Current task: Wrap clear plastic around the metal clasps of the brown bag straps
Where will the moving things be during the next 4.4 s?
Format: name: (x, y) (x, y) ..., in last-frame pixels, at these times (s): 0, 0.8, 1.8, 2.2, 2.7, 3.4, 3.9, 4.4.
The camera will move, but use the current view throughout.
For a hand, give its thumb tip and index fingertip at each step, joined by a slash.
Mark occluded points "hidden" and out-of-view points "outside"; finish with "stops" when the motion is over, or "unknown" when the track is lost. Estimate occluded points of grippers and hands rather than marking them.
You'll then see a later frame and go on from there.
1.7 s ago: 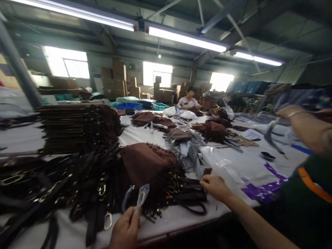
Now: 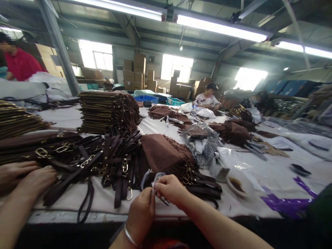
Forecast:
brown strap with plastic-wrapped clasp: (154, 190) (150, 192) (158, 192) (156, 195) (164, 195) stops
left hand: (154, 192)/(155, 195) (151, 194)/(154, 193) (157, 190)/(158, 196) (158, 194)/(158, 199) (162, 202)/(164, 207) (163, 194)/(168, 197) (165, 195)/(161, 203) (159, 192)/(164, 200)
right hand: (156, 187)/(156, 194) (155, 190)/(154, 193) (160, 194)/(159, 194) (160, 196)/(159, 194) (163, 194)/(164, 197) (164, 195)/(164, 197) (167, 193)/(166, 200) (167, 193)/(167, 198)

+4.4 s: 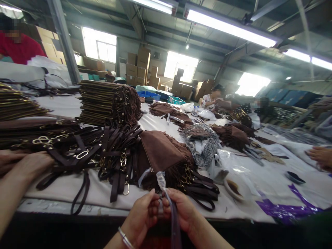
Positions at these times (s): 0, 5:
left hand: (158, 189)/(162, 198) (161, 181)/(156, 189)
right hand: (166, 191)/(165, 196) (167, 200)/(165, 207)

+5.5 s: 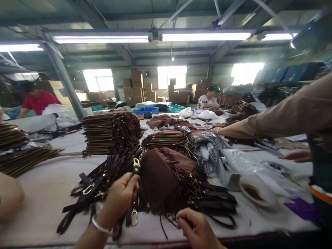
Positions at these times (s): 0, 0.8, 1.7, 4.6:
brown strap with gold clasp: (135, 173) (129, 187) hidden hidden
brown fringed bag: (167, 176) (164, 169) (164, 166) (164, 166)
brown strap with gold clasp: hidden (150, 202) (182, 184) (190, 195)
left hand: (138, 176)/(139, 183) (153, 190)/(153, 193) (178, 177)/(183, 180) (205, 204)/(198, 189)
right hand: (179, 220)/(178, 227) (173, 169)/(170, 171) (186, 185)/(184, 178) (218, 203)/(212, 202)

